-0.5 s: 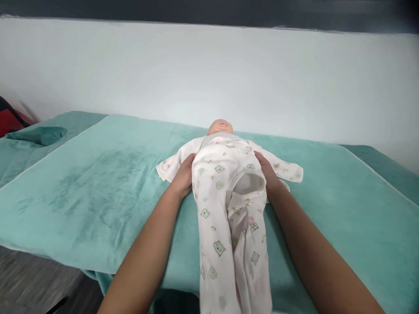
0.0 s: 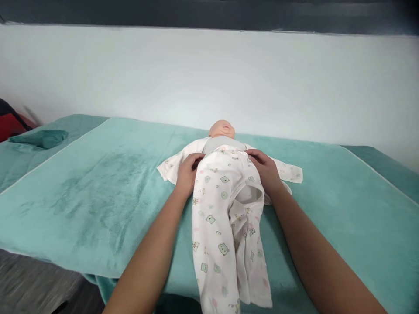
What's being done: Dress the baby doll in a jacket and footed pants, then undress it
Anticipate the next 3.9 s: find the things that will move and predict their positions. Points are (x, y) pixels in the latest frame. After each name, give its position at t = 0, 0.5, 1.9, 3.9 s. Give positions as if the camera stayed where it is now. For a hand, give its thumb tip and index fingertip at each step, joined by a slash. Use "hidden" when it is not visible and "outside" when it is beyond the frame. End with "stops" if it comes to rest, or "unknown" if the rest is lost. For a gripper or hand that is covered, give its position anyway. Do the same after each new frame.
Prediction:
right hand: (248, 157)/(244, 155) (231, 150)/(234, 151) (224, 143)/(227, 143) (242, 171)/(237, 164)

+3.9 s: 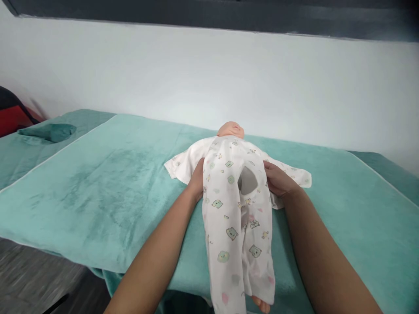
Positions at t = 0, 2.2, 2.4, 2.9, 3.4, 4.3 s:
white patterned baby pants: (236, 216) (231, 211) (230, 210) (228, 210) (227, 201) (228, 206)
left hand: (219, 166)/(218, 158) (207, 157)/(211, 158) (208, 157)/(214, 157) (209, 156)/(213, 156) (210, 165)/(208, 159) (205, 218)/(206, 212)
right hand: (251, 172)/(246, 165) (257, 155)/(258, 154) (242, 144)/(242, 142) (232, 135)/(234, 138) (234, 298)/(234, 284) (263, 298)/(261, 286)

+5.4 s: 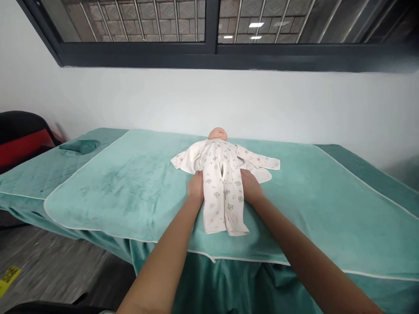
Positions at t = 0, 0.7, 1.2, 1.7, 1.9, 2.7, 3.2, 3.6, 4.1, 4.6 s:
white patterned baby jacket: (195, 156) (195, 156) (195, 156) (195, 156) (195, 156) (197, 159) (196, 161) (197, 161) (197, 161) (217, 158)
right hand: (236, 181)/(233, 180) (231, 181)/(227, 178) (231, 179)/(228, 179) (231, 180)/(229, 181) (235, 182)/(234, 186) (247, 162)/(249, 158) (244, 164)/(243, 165) (243, 148)/(241, 155) (218, 153)/(218, 155) (221, 148)/(225, 148)

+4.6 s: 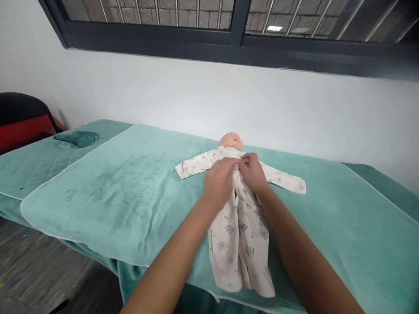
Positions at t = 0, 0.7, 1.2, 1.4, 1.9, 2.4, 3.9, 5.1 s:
left hand: (229, 170)/(238, 166) (227, 144)/(228, 150) (232, 140)/(233, 143) (232, 145)/(234, 146) (233, 144)/(234, 145) (232, 145)/(234, 146) (230, 149)/(234, 144) (233, 149)/(232, 154)
right hand: (238, 160)/(242, 159) (245, 152)/(248, 159) (238, 142)/(240, 150) (241, 144)/(238, 152) (237, 146)/(235, 149) (239, 145)/(238, 150) (235, 150)/(236, 145) (235, 150)/(240, 154)

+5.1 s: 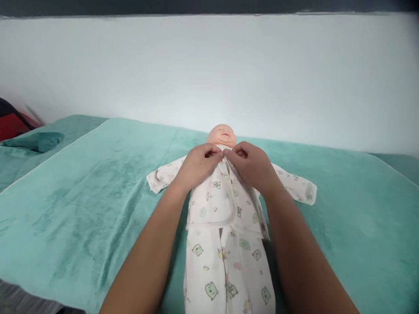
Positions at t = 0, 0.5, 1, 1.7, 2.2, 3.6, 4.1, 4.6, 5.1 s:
left hand: (224, 155)/(222, 163) (225, 164)/(222, 164) (227, 161)/(221, 166) (225, 164)/(221, 169) (220, 168)/(220, 167) (228, 184)/(226, 184) (232, 183)/(232, 181) (234, 184)/(229, 181) (234, 183)/(228, 176)
right hand: (227, 155)/(235, 160) (230, 165)/(231, 168) (226, 167)/(227, 164) (227, 164)/(223, 165) (225, 164)/(226, 166) (236, 173)/(245, 185) (232, 172)/(239, 185) (234, 171)/(238, 187) (235, 179)/(233, 177)

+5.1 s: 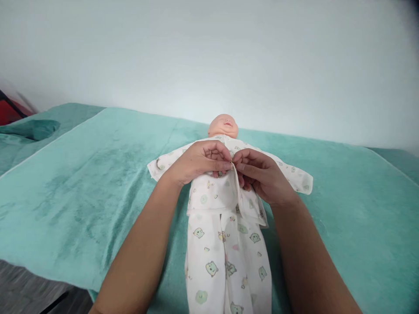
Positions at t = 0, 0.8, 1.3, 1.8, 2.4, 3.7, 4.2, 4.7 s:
left hand: (235, 168)/(229, 162) (235, 169)/(230, 161) (231, 169)/(225, 160) (231, 167)/(225, 155) (226, 168)/(222, 156) (220, 174)/(220, 167) (226, 166)/(222, 166) (187, 180)/(186, 182)
right hand: (236, 164)/(233, 163) (229, 175)/(233, 167) (227, 175)/(231, 167) (228, 168)/(230, 167) (227, 172)/(231, 169) (225, 176)/(230, 170) (227, 172)/(232, 168) (218, 220)/(216, 209)

